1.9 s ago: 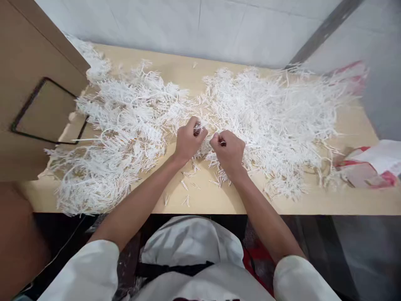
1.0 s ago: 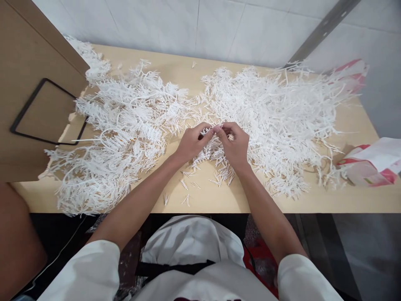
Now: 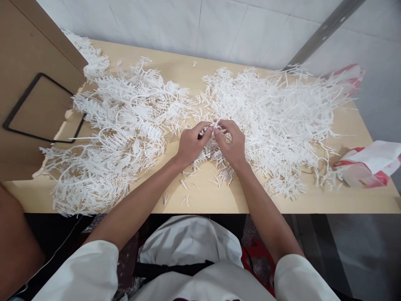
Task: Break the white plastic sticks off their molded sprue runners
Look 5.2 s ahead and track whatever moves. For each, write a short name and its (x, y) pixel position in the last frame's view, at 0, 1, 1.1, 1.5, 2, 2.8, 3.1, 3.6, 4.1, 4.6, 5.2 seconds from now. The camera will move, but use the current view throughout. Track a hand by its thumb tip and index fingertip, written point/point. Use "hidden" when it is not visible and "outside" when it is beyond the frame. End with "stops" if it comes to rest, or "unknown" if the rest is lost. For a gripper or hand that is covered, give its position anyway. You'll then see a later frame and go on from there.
left hand: (212, 128)/(212, 128) (208, 124)/(208, 126) (210, 124)/(212, 122) (212, 124)/(209, 124) (216, 130)/(211, 128) (214, 130)/(214, 131) (213, 127)/(213, 130) (212, 126)/(210, 129) (212, 124)/(202, 114) (213, 128)/(212, 126) (216, 137)/(215, 137)
right hand: (216, 130)/(214, 120) (218, 129)/(216, 131) (220, 127)/(218, 126) (222, 124)/(221, 118) (220, 126)/(218, 128) (216, 130)/(217, 134) (217, 129)/(216, 134) (216, 129)/(218, 136) (211, 131)/(211, 136) (219, 128)/(214, 130) (219, 134)/(220, 139)

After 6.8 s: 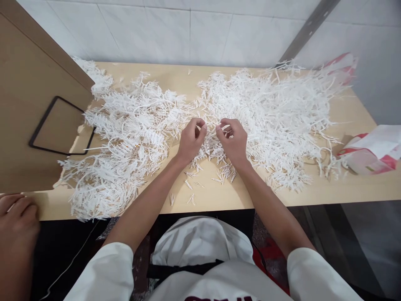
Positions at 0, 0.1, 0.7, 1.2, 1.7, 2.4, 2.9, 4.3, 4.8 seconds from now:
white plastic sprue with sticks: (211, 140) (211, 140) (210, 140) (210, 141) (213, 144) (214, 146) (213, 143) (205, 142) (225, 150)
left hand: (207, 126)/(205, 128) (209, 126)/(206, 128) (211, 128)/(209, 129) (215, 134)/(211, 133) (215, 134)/(215, 136) (216, 135)/(213, 137) (208, 128)/(208, 130) (200, 122)/(201, 122) (208, 135)/(212, 125)
right hand: (219, 126)/(218, 122) (218, 126)/(215, 120) (211, 132)/(209, 132) (216, 132)/(214, 133) (218, 133)/(219, 136) (217, 130)/(219, 136) (224, 125)/(220, 115) (225, 123)/(217, 117) (223, 125)/(220, 124)

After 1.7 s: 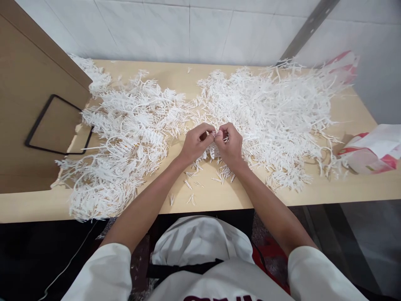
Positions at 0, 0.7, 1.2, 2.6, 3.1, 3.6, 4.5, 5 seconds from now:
white plastic sprue with sticks: (212, 144) (213, 146) (213, 142) (205, 141) (225, 149) (218, 142) (211, 137) (211, 137)
left hand: (215, 133)/(215, 136) (216, 135)/(213, 137) (207, 127)/(208, 129) (200, 121)/(200, 121) (208, 134)/(212, 124) (221, 138)/(212, 143) (215, 131)/(211, 128) (215, 130)/(211, 131)
right hand: (218, 133)/(219, 135) (217, 129)/(219, 135) (224, 124)/(219, 114) (225, 122)/(217, 116) (223, 125)/(220, 124) (220, 127)/(219, 116) (212, 131)/(214, 130) (216, 128)/(215, 127)

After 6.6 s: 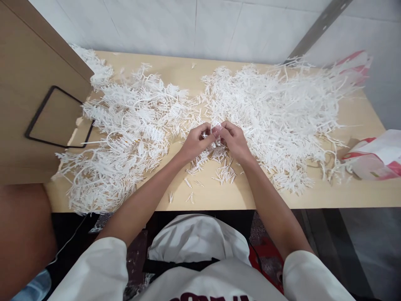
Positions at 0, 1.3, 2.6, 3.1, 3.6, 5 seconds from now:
white plastic sprue with sticks: (215, 138) (208, 133) (207, 135) (207, 134) (209, 129) (209, 130)
left hand: (218, 132)/(212, 136) (214, 126)/(210, 132) (217, 129)/(211, 129) (212, 126)/(205, 130) (213, 123)/(208, 125) (212, 124)/(206, 126)
right hand: (218, 124)/(218, 134) (213, 130)/(210, 133) (212, 129)/(216, 139) (214, 130)/(221, 141) (215, 128)/(209, 124) (216, 126)/(211, 130)

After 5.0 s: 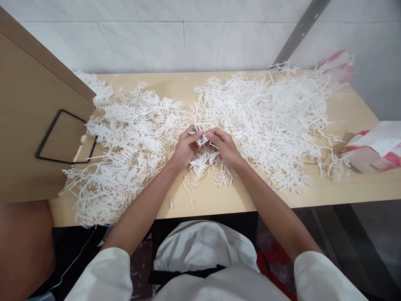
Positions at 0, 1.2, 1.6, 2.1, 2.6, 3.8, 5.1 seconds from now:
left hand: (204, 132)/(200, 134) (207, 132)/(204, 138) (201, 127)/(198, 135) (203, 128)/(199, 135) (202, 128)/(200, 137) (200, 128)/(199, 135) (195, 124)/(193, 129)
right hand: (208, 134)/(205, 137) (205, 138)/(209, 148) (207, 138)/(205, 145) (204, 139)/(202, 138) (206, 134)/(207, 142) (203, 138)/(203, 144) (209, 136)/(206, 137)

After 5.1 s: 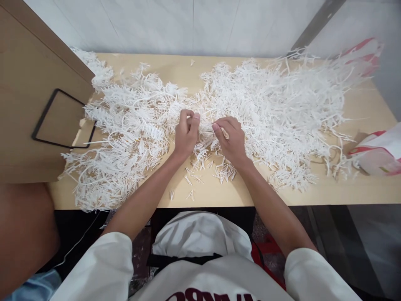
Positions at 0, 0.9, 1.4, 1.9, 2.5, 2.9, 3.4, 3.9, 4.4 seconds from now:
white plastic sprue with sticks: (205, 132) (211, 132) stops
left hand: (200, 112)/(198, 118) (207, 126)/(215, 123) (214, 128)/(214, 126) (211, 128)/(209, 128) (211, 133)/(211, 133) (212, 134)/(210, 134) (209, 122)/(206, 131) (210, 129)/(212, 128) (211, 132)/(209, 133)
right hand: (215, 127)/(211, 128) (216, 125)/(213, 121) (218, 123)/(217, 123) (211, 128)/(210, 125) (211, 128)/(215, 133) (213, 128)/(211, 134) (212, 129)/(209, 125) (213, 127)/(210, 128) (217, 129)/(219, 135)

